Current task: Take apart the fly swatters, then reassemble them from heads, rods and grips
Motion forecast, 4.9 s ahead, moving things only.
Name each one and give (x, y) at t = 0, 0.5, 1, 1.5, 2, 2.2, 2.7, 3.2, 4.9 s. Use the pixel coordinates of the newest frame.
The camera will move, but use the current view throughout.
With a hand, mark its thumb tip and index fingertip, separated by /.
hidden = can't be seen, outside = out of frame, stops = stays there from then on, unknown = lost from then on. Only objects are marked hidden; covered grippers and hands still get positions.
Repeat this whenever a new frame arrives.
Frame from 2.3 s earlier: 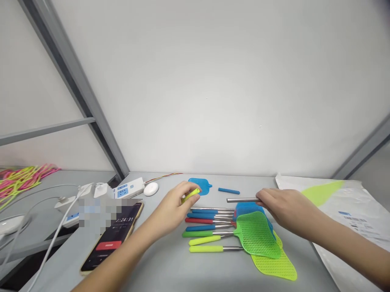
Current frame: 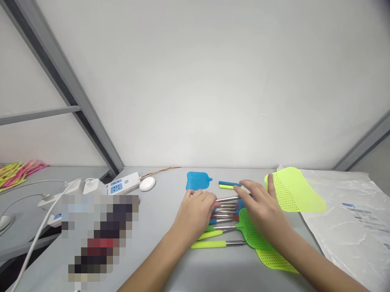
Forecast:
yellow-green swatter head: (296, 191) (237, 136) (240, 137) (200, 178) (210, 190) (208, 191) (204, 193) (199, 185) (196, 201)
metal rod: (232, 198) (212, 175) (254, 183) (244, 227) (252, 247) (249, 247) (241, 225) (231, 210) (363, 238)
left hand: (217, 202)/(214, 207) (207, 193)/(207, 199) (216, 202)/(219, 203) (217, 195)/(222, 204) (219, 199)/(219, 216) (217, 198)/(218, 212) (213, 196)/(217, 200) (207, 186)/(211, 187) (199, 205)/(196, 207)
right hand: (248, 197)/(235, 188) (243, 200)/(236, 190) (254, 187)/(244, 193) (236, 214)/(229, 228) (230, 217)/(237, 238) (228, 217)/(238, 240) (226, 219)/(242, 235) (227, 211)/(236, 223) (342, 233)/(330, 238)

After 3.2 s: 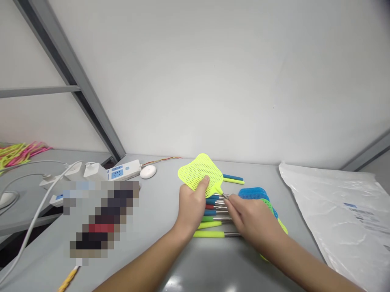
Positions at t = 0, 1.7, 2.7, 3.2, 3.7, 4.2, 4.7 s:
yellow-green swatter head: (200, 175) (196, 190) (199, 172) stops
metal rod: (232, 202) outside (267, 200) (228, 191) (228, 196) (247, 176) (244, 182)
left hand: (208, 176)/(212, 177) (200, 195)/(196, 196) (229, 194)/(227, 203) (206, 190)/(207, 198) (214, 197)/(211, 204) (212, 196)/(212, 193) (210, 193)/(210, 199)
right hand: (228, 202)/(235, 215) (350, 232)/(336, 237) (242, 198)/(247, 203) (248, 191)/(248, 192) (243, 198)/(244, 201) (257, 183)/(253, 184) (254, 185)/(251, 179)

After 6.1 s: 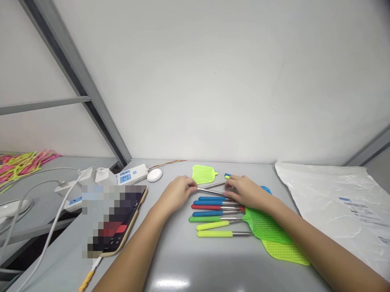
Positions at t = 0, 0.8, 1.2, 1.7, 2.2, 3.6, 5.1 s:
metal rod: (216, 185) (216, 190) (226, 189) (220, 188) (220, 188) (220, 188) hidden
metal rod: (212, 191) (216, 193) (226, 191) (221, 190) (221, 190) (221, 190) hidden
green swatter head: (266, 225) (266, 225) (266, 225) (266, 225) (272, 197) (277, 180) (206, 176)
green grip: (205, 219) (205, 219) (205, 219) (197, 219) (189, 220) hidden (180, 211)
metal rod: (232, 219) (232, 219) (232, 219) (232, 219) (236, 212) hidden (224, 199)
left hand: (197, 187)/(198, 190) (202, 190)/(204, 194) (221, 201)/(220, 198) (232, 222)/(227, 217) (236, 215)/(228, 217) (212, 196)/(209, 205) (222, 203)/(217, 206)
right hand: (226, 192)/(228, 192) (227, 191)/(228, 189) (234, 186)/(235, 187) (243, 216)/(244, 218) (241, 211)/(240, 212) (265, 185)/(265, 184) (225, 200)/(224, 204)

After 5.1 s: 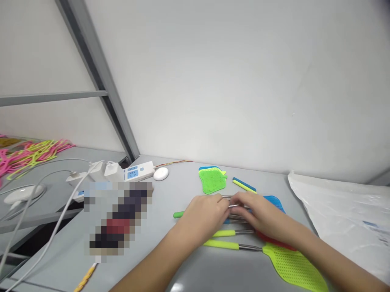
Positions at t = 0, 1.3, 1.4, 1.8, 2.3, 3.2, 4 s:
green grip: (185, 213) (229, 198) (229, 197) (229, 200) (240, 198) (262, 255) (204, 186)
metal rod: (233, 206) (244, 199) (245, 198) (243, 200) (250, 202) (274, 252) (249, 185)
left hand: (231, 210)/(224, 212) (226, 200)/(215, 207) (225, 198)/(213, 206) (223, 197)/(211, 210) (240, 200)/(231, 199) (277, 255)/(248, 269) (211, 190)/(201, 196)
right hand: (235, 208)/(233, 212) (248, 201)/(251, 209) (251, 199)/(250, 206) (252, 197)/(248, 203) (252, 204)/(259, 215) (288, 255)/(297, 263) (259, 191)/(255, 188)

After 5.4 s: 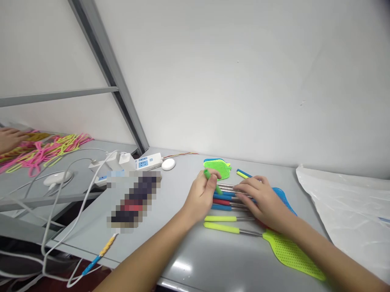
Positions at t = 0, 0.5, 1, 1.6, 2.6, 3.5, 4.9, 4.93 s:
green grip: (213, 182) (248, 171) (249, 173) (250, 172) stops
blue swatter head with metal rod: (281, 199) (281, 199) (281, 199) (281, 199) (293, 189) (364, 230) outside outside
blue grip: (222, 198) (222, 198) hidden hidden (229, 192) (247, 214) (215, 172) (218, 172)
left hand: (215, 175)/(221, 179) (220, 181)/(223, 173) (242, 217)/(239, 213) (241, 229)/(235, 215) (229, 195)/(226, 196) (246, 222)/(227, 214) (214, 175)/(209, 184) (218, 175)/(212, 185)
right hand: (241, 195)/(234, 191) (256, 182)/(251, 175) (258, 174)/(255, 174) (262, 172)/(256, 172) (247, 195)/(246, 196) (280, 223)/(269, 228) (327, 195)/(339, 208) (321, 195)/(330, 208)

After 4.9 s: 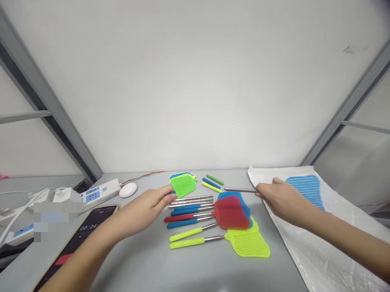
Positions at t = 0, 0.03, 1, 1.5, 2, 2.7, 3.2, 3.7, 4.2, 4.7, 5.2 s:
blue swatter head with metal rod: (304, 192) (298, 192) (253, 198) (263, 191) (258, 191) (255, 191) (254, 192) (254, 192) (255, 193) (257, 195) (248, 192)
blue grip: (173, 192) (176, 193) (181, 182) (211, 171) (218, 176) (218, 178) (217, 177) (216, 177) (213, 174) stops
left hand: (173, 195)/(170, 206) (177, 195)/(173, 206) (182, 185)/(184, 182) (212, 164)/(208, 163) (215, 170)/(212, 167) (210, 175)/(215, 176) (208, 176)/(214, 176) (215, 186)/(216, 176) (212, 182)/(209, 172) (205, 208)/(206, 201) (190, 202)/(189, 204)
right hand: (261, 191)/(269, 199) (257, 192)/(264, 200) (221, 203)/(223, 207) (232, 187)/(231, 188) (228, 195)/(226, 196) (226, 198)/(225, 200) (226, 198)/(225, 202) (227, 199)/(225, 202) (226, 199)/(224, 203) (221, 200)/(218, 199) (220, 201)/(226, 203)

